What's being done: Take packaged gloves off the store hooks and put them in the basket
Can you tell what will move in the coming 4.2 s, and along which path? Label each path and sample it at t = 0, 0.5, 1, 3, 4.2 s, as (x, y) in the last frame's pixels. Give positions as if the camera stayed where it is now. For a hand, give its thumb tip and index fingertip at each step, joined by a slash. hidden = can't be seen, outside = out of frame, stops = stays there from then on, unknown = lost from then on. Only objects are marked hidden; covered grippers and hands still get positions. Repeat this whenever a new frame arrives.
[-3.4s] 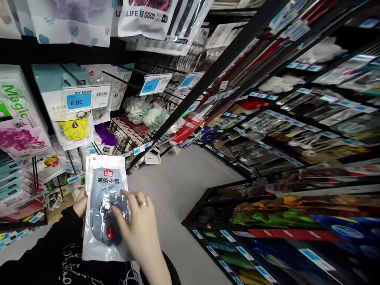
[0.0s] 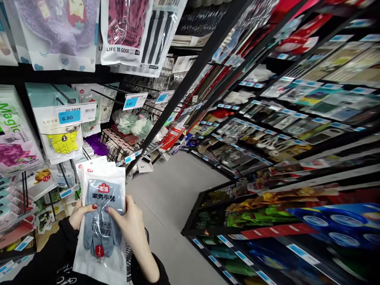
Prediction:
stack of packaged gloves: (101, 222) (103, 213) (101, 219) (95, 227) (108, 235)
blue glove pack: (102, 223) (107, 218) (113, 227) (123, 204) hidden
green glove pack: hidden hidden (94, 196) (85, 228) (101, 234)
left hand: (96, 206)/(94, 199) (90, 200)/(93, 201) (95, 206)/(94, 200) (83, 205)/(81, 203) (95, 210)/(97, 205)
right hand: (111, 206)/(117, 202) (121, 208)/(124, 203) (130, 212)/(133, 219) (132, 190)/(130, 189) (130, 222)/(134, 203)

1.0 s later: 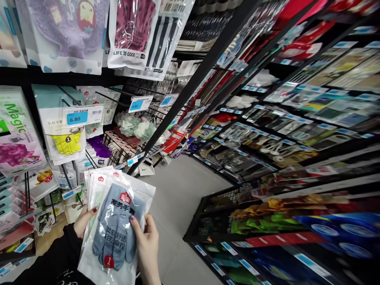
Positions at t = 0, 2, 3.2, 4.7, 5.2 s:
stack of packaged gloves: (104, 222) (98, 229) (111, 238) (97, 220) (97, 221)
blue glove pack: (117, 230) (127, 207) hidden hidden hidden
green glove pack: (97, 198) (88, 230) (104, 237) hidden hidden
left hand: (98, 208)/(96, 202) (86, 207)/(84, 204) (98, 212)/(100, 207) (86, 199)/(92, 191) (85, 199)/(92, 194)
right hand: (134, 215)/(137, 222) (136, 193)/(134, 192) (134, 225)/(138, 206) unknown

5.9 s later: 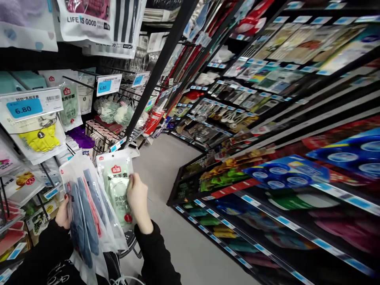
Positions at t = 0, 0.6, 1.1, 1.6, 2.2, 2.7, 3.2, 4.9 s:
stack of packaged gloves: (88, 215) (96, 218) (84, 198) (89, 209) (89, 210) (89, 211) (93, 213) (95, 207)
blue glove pack: (79, 222) (87, 220) (110, 200) (175, 211) (171, 195) (175, 201) (118, 197) hidden
blue glove pack: hidden hidden (83, 198) (85, 212) (84, 213) (82, 214) (81, 217) (174, 200)
left hand: (71, 193)/(76, 188) (79, 194)/(86, 191) (80, 194)/(84, 190) (77, 195)/(80, 188) (76, 196)/(81, 189) (74, 196)/(78, 193) (74, 195)/(76, 192) (81, 193)/(82, 190)
right hand: (132, 175)/(128, 180) (112, 190)/(111, 186) (124, 188)/(121, 182) (156, 176)/(142, 177) (148, 172)/(137, 172) (158, 172)/(145, 177) (125, 180)/(124, 187) (155, 180)/(139, 182)

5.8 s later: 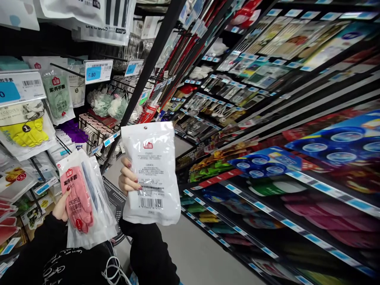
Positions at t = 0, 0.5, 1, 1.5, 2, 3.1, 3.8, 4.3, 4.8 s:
stack of packaged gloves: (85, 202) (90, 204) (93, 209) (92, 212) hidden (88, 202) (93, 229) (90, 225) (81, 225)
blue glove pack: hidden hidden hidden hidden hidden (78, 197) (82, 225) stops
pink glove pack: (78, 201) (77, 205) (79, 208) (82, 213) (89, 203) (164, 180) hidden hidden hidden
blue glove pack: (151, 173) (137, 177) (112, 190) hidden hidden hidden hidden hidden hidden
left hand: (72, 188)/(74, 184) (70, 189)/(75, 186) (73, 191)/(74, 189) (79, 194)/(77, 190) unknown
right hand: (134, 159)/(127, 169) (147, 161)/(143, 167) (116, 186)/(114, 193) (111, 189)/(109, 190) (98, 188)/(98, 192) (158, 163)/(148, 162) unknown

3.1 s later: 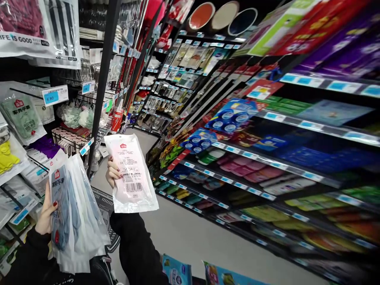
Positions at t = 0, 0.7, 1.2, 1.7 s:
stack of packaged gloves: (72, 214) (82, 240) (80, 238) (74, 246)
blue glove pack: (62, 212) (71, 240) (73, 241) (73, 244)
left hand: (59, 197)/(54, 183) (70, 226)/(69, 224) (71, 232)/(72, 228) (64, 238)/(65, 236)

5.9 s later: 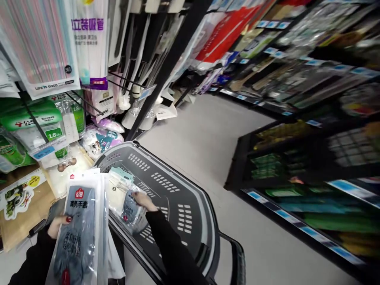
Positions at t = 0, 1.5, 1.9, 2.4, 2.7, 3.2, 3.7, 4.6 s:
stack of packaged gloves: (84, 234) (77, 240) (77, 237) (81, 237) (84, 238) (99, 247) (96, 261) (102, 283)
blue glove pack: (77, 236) outside (226, 252) (155, 208) (148, 207) (129, 204) hidden hidden
green glove pack: hidden (69, 238) (68, 234) (74, 237) (78, 240) (98, 249) (153, 268) hidden
left hand: (71, 218)/(77, 207) (71, 210)/(75, 201) (68, 209)/(74, 202) unknown

